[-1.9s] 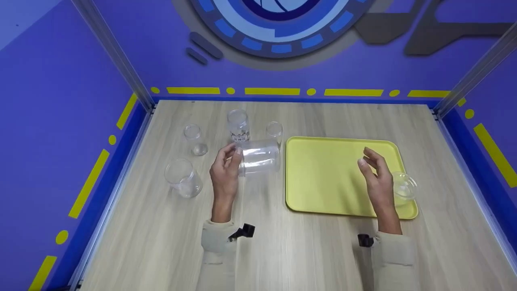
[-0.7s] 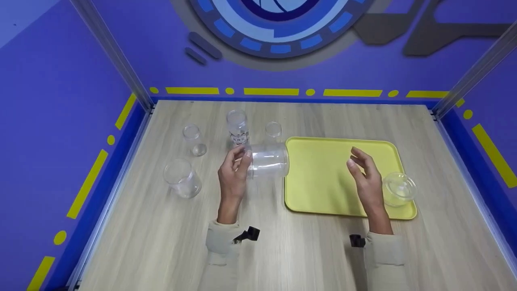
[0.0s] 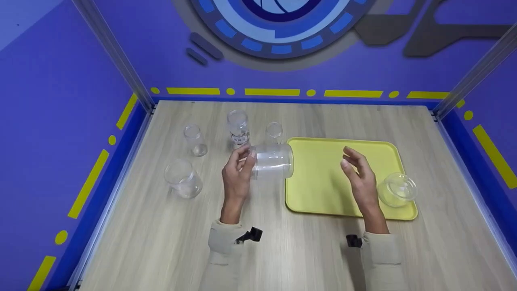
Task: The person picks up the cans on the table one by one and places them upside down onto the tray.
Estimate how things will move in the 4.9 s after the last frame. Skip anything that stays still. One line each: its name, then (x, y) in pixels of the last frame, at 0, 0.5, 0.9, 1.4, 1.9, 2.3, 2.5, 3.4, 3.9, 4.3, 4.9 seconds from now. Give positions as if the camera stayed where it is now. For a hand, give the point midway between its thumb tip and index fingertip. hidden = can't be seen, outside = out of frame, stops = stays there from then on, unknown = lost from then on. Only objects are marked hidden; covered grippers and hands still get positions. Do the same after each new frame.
clear plastic can: (271, 162) (275, 162) (277, 163) (280, 163) (284, 165) (288, 166) (289, 166) (292, 167) stops
left hand: (255, 153) (258, 154) (260, 155) (262, 155) (266, 156) (270, 157) (272, 157) (275, 158) stops
right hand: (347, 158) (343, 159) (341, 159) (336, 159) (331, 160) (325, 161) (324, 161) (318, 162) (314, 164) stops

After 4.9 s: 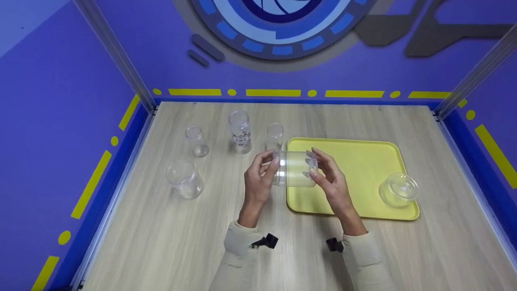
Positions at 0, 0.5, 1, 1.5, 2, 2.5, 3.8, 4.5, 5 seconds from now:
clear plastic can: (295, 168) (296, 168) (300, 168) (303, 167) (304, 167) (306, 167) (312, 166) (316, 166) (319, 166)
left hand: (279, 159) (279, 159) (273, 158) (267, 157) (261, 157) (255, 157) (241, 156) (233, 156) (228, 156)
right hand: (314, 164) (315, 164) (320, 163) (322, 162) (324, 162) (326, 162) (332, 161) (335, 161) (338, 161)

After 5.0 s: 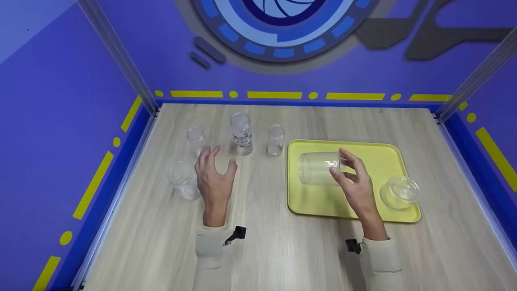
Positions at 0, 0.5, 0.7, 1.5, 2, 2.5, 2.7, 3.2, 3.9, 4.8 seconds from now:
clear plastic can: (320, 168) (323, 168) (323, 169) (330, 169) (336, 170) (340, 171) (341, 172) (345, 172) (352, 174) (360, 178)
left hand: (230, 157) (226, 156) (224, 156) (214, 158) (208, 157) (205, 158) stops
right hand: (339, 163) (341, 163) (341, 163) (347, 163) (352, 163) (354, 164) (355, 165) (358, 166) (364, 166) (367, 170)

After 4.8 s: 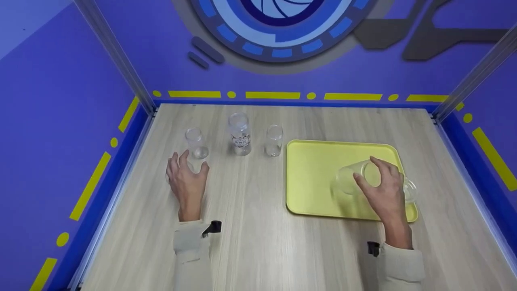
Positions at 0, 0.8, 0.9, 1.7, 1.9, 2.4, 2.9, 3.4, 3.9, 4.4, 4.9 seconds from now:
clear plastic can: (358, 178) (361, 182) (362, 183) (365, 186) (366, 187) (367, 189) stops
left hand: (200, 160) (194, 161) (193, 162) (192, 164) (192, 164) (190, 166) stops
right hand: (365, 170) (367, 173) (367, 174) (368, 176) (368, 176) (369, 178) (369, 178) (366, 178) stops

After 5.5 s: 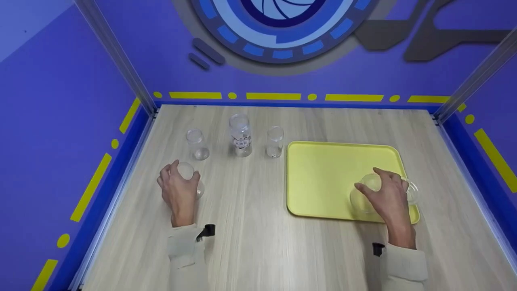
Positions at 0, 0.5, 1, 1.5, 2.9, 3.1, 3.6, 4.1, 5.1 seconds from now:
clear plastic can: (186, 181) (186, 181) (187, 180) (191, 178) (202, 173) (205, 172) (209, 171) (215, 169) (221, 170)
left hand: (190, 170) (189, 170) (189, 168) (191, 166) (196, 164) (197, 164) (198, 163) (201, 162) (205, 163)
right hand: (368, 180) (369, 178) (371, 175) (372, 172) (366, 169) stops

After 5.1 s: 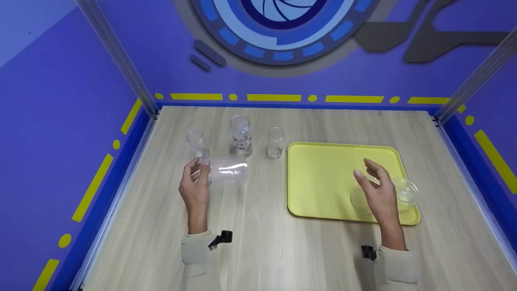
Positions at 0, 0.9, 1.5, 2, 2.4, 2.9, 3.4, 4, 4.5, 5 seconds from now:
clear plastic can: (222, 171) (230, 171) (235, 170) (238, 170) (241, 171) (246, 170) (249, 171) (254, 171) (259, 171) (263, 171)
left hand: (206, 164) (213, 164) (217, 164) (221, 163) (223, 163) (227, 163) (231, 164) (235, 163) (239, 163) (243, 163)
right hand: (363, 169) (361, 169) (358, 169) (354, 168) (351, 168) (348, 168) (346, 169) (341, 169) (336, 169) (331, 170)

